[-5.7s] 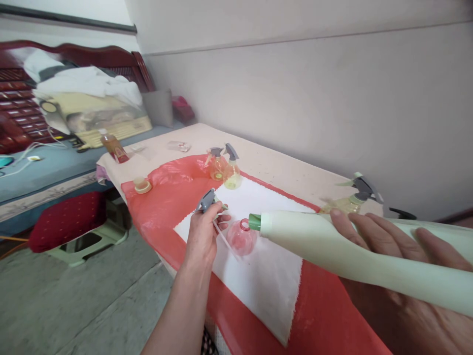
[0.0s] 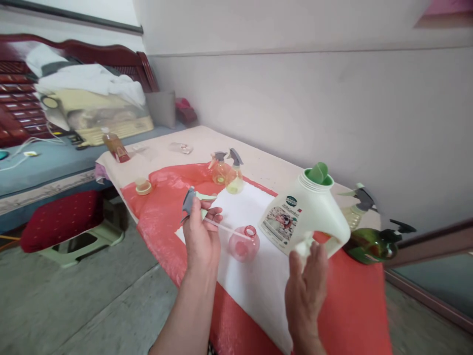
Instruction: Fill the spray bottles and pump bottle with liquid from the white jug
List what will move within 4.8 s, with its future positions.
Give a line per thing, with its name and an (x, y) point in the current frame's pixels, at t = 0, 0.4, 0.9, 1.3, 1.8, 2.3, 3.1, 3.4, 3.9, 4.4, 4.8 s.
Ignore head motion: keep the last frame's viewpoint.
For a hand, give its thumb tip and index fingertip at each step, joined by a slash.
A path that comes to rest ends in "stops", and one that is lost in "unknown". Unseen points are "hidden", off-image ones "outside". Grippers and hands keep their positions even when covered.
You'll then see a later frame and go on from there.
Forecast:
clear pink spray bottle: (244, 244) (245, 244) (283, 269) (299, 275) (285, 267) (281, 266) (280, 266) (280, 264) (279, 267) (275, 265) (302, 286)
gray trigger spray head with tube: (191, 202) (205, 201) (255, 213) (266, 218) (238, 214) (235, 211) (238, 211) (234, 210) (236, 212) (235, 215) (285, 256)
left hand: (199, 196)/(206, 206) (217, 198)/(224, 202) (263, 213)/(273, 228) (280, 222)/(282, 237) (250, 214)/(251, 230) (247, 212)/(249, 227) (251, 212)/(252, 225) (246, 211)/(248, 225) (247, 210)/(248, 224) (248, 211)/(247, 224) (309, 259)/(298, 251)
right hand: (293, 252)/(318, 237) (238, 248)/(255, 228) (280, 280)/(293, 249) (293, 287)/(303, 251) (294, 293)/(293, 250) (310, 263)/(277, 247) (308, 258)/(273, 252) (307, 272)/(281, 248) (307, 264)/(277, 250) (298, 281)/(281, 251) (278, 296)/(309, 255)

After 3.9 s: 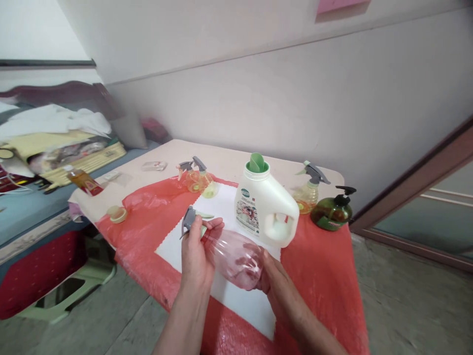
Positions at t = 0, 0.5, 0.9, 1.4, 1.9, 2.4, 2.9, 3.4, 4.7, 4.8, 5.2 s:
clear pink spray bottle: (236, 258) (233, 258) (253, 270) (277, 247) (294, 231) (308, 218) stops
gray trigger spray head with tube: (191, 219) (192, 221) (227, 247) (266, 223) (293, 206) (314, 193) stops
clear yellow ribbed spray bottle: (208, 185) (208, 185) (208, 185) (208, 185) (208, 185) (208, 185) (207, 188) (209, 195) (235, 258) stops
gray trigger spray head with tube: (200, 164) (200, 164) (200, 164) (200, 164) (200, 164) (200, 164) (199, 166) (169, 183) (191, 219) stops
left hand: (200, 214)/(206, 226) (202, 215)/(206, 226) (250, 244)/(247, 239) (253, 236)/(250, 233) (251, 231)/(250, 234) (232, 222)/(235, 229) (206, 172)/(201, 172) (190, 177)/(188, 178) (204, 215)/(214, 220) (203, 214)/(213, 219) (203, 213)/(210, 223)
right hand: (260, 249)/(243, 243) (250, 266)/(244, 243) (243, 285)/(254, 240) unknown

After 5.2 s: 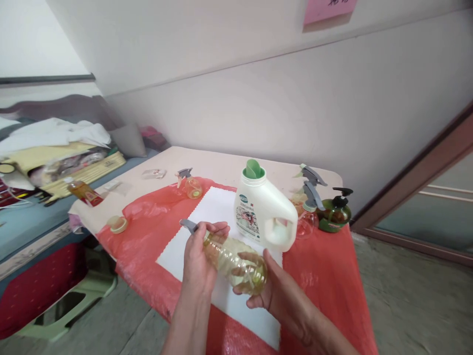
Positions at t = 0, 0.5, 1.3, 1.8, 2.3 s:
gray trigger spray head with tube: (189, 227) (182, 226) (127, 250) (134, 246) (129, 245)
left hand: (202, 222)/(209, 231) (195, 220)/(203, 231) (140, 232)/(153, 234) (149, 228)/(163, 230) (150, 228)/(164, 230)
right hand: (261, 251)/(241, 254) (237, 301)/(240, 250) (239, 271)/(246, 242) (254, 256)/(263, 238) (252, 215)/(266, 205)

